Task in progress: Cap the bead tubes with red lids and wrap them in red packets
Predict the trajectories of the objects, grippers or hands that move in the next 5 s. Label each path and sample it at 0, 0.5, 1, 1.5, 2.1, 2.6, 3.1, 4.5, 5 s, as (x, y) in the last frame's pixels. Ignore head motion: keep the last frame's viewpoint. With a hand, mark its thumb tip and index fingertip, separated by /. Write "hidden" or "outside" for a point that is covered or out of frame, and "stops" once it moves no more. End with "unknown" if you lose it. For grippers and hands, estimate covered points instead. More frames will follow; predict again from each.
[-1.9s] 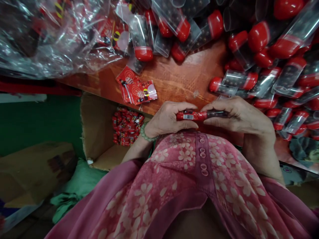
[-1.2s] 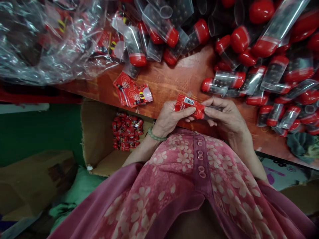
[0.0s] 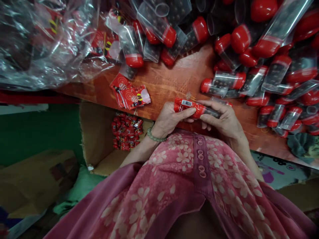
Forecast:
clear bead tube with red cap: (207, 112) (208, 110) (209, 113) (202, 114) (206, 116) (205, 117) (203, 114) (207, 106) (200, 100)
red printed wrapper sleeve: (187, 108) (186, 109) (190, 113) (189, 114) (190, 116) (193, 116) (187, 114) (187, 101) (181, 86)
left hand: (199, 110)/(196, 110) (198, 114)/(193, 108) (202, 116)/(201, 115) (200, 117)/(201, 116) (201, 120)/(201, 119) (201, 120)/(199, 122) (196, 120)/(191, 117) (196, 111)/(194, 95) (194, 91)/(192, 96)
right hand: (198, 116)/(195, 104) (198, 117)/(198, 111) (202, 119)/(200, 114) (195, 122)/(199, 113) (205, 122)/(205, 117) (205, 121)/(204, 113) (203, 118)/(204, 112) (207, 109)/(210, 103) (200, 104)/(199, 100)

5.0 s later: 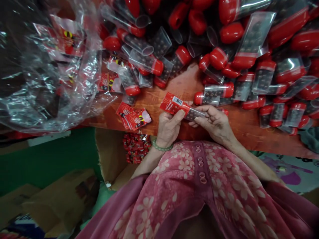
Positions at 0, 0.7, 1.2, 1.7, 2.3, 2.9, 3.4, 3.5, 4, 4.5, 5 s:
clear bead tube with red cap: (194, 114) (193, 115) (197, 125) (199, 127) (190, 131) hidden hidden hidden hidden hidden hidden
red printed wrapper sleeve: (174, 105) (175, 102) (184, 115) (194, 124) (187, 129) hidden hidden hidden hidden hidden hidden
clear bead tube with red cap: (219, 112) (219, 112) (219, 112) (219, 112) (219, 112) (215, 113) (217, 112) (215, 113) (213, 114) (217, 119) (213, 106)
red printed wrapper sleeve: (140, 119) (140, 119) (140, 119) (140, 119) (140, 119) (140, 119) (142, 116) (140, 116) (139, 115) (154, 126) (187, 129)
left hand: (186, 108)/(187, 110) (188, 110)/(185, 107) (197, 131)/(201, 127) (202, 138)/(202, 136) (195, 143)/(199, 138) (128, 150)/(116, 139) (146, 122)/(147, 118) (146, 122)/(146, 119) (143, 120)/(147, 118) (161, 130)/(157, 131) (194, 138)/(188, 133)
right hand: (194, 119)/(194, 112) (189, 120)/(190, 115) (193, 137)/(195, 127) (195, 147)/(206, 127) (187, 155)/(198, 129) (216, 123)/(216, 119) (215, 119)/(217, 108) (214, 120)/(216, 108) (205, 128)/(209, 114) (203, 132)/(211, 121) (203, 118)/(193, 116)

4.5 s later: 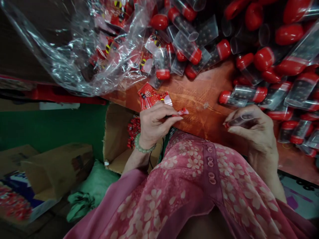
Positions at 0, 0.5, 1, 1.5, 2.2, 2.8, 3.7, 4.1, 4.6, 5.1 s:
clear bead tube with red cap: (239, 120) (245, 105) (232, 110) (228, 113) (222, 113) (218, 118) (212, 108) (212, 107) (211, 105) (209, 100)
red printed wrapper sleeve: (177, 113) (209, 123) (209, 120) (209, 119) (209, 118) (207, 119) (193, 100) (207, 93) (203, 88) (204, 90)
left hand: (184, 118)/(179, 118) (215, 133)/(209, 127) (219, 127)/(211, 123) (218, 126)/(214, 123) (220, 121)/(214, 123) (220, 125)/(210, 128) (209, 99)/(210, 96) (214, 102)/(215, 107) (216, 98)/(216, 98) (216, 98)/(221, 100)
right hand: (225, 129)/(235, 120) (239, 111)/(223, 110) (228, 113)/(213, 114) (220, 119)/(212, 115) (228, 110)/(227, 107) (224, 116)/(224, 115) (215, 110)/(212, 109) (208, 114)/(207, 114) (205, 112)/(206, 112) (210, 106)/(206, 111)

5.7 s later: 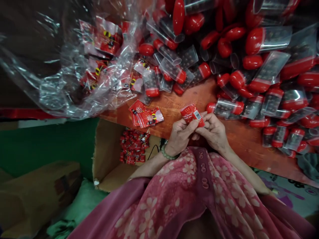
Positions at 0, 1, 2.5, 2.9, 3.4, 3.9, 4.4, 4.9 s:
clear bead tube with red cap: (218, 110) (218, 110) (203, 119) (198, 125) (191, 132) (195, 136) (193, 139) (197, 137)
red printed wrapper sleeve: (153, 117) (153, 117) (150, 116) (152, 115) (167, 132) (178, 138) (183, 140) (181, 142)
left hand: (198, 120)/(205, 121) (136, 144)/(125, 132) (153, 119)/(155, 119) (153, 119)/(152, 122) (173, 135)/(169, 134) (181, 141)/(179, 139) (187, 144)/(185, 140) (193, 137)/(192, 148)
right hand: (195, 129)/(202, 125) (217, 122)/(218, 113) (204, 125)/(200, 120) (200, 130)/(195, 126) (196, 137)/(190, 133) (199, 140)/(193, 135) (194, 144)/(189, 141) (195, 130)/(193, 136)

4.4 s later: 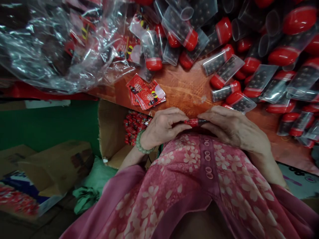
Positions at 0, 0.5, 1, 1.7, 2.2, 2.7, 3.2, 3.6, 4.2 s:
clear bead tube with red cap: (200, 122) (206, 120) (205, 121) (222, 104) (219, 94) (216, 93) (218, 90) (219, 85) (219, 87)
red printed wrapper sleeve: (188, 123) (187, 125) (190, 124) (199, 97) (200, 76) (201, 69) (202, 65) (204, 67) (205, 70)
left hand: (193, 127)/(190, 124) (202, 119)/(198, 132) (209, 128)/(199, 128) (208, 114)/(203, 112) (214, 86)/(209, 98) (214, 81)/(207, 91) (211, 82)/(204, 93) (222, 82)/(210, 87) (219, 84)/(208, 93)
right hand: (202, 128)/(195, 125) (204, 112)/(200, 119) (203, 113)/(200, 118) (217, 99)/(215, 96) (216, 102)/(214, 89) (213, 99)/(209, 82) (210, 97)/(210, 78) (209, 96)/(211, 74) (209, 98)/(212, 72)

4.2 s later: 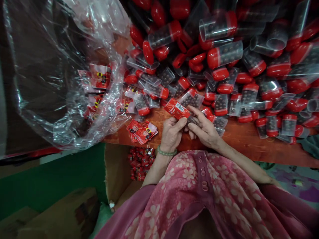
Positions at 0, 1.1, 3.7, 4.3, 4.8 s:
red printed wrapper sleeve: (177, 110) (182, 118) hidden hidden hidden
left hand: (188, 118)/(187, 122) (191, 127)/(191, 132) (201, 124)/(197, 117) (180, 134)/(178, 125) (154, 134)/(156, 130)
right hand: (188, 125)/(186, 106) (188, 135)/(185, 117) (290, 135)/(282, 131) (217, 127)/(218, 119) (219, 130)/(218, 123)

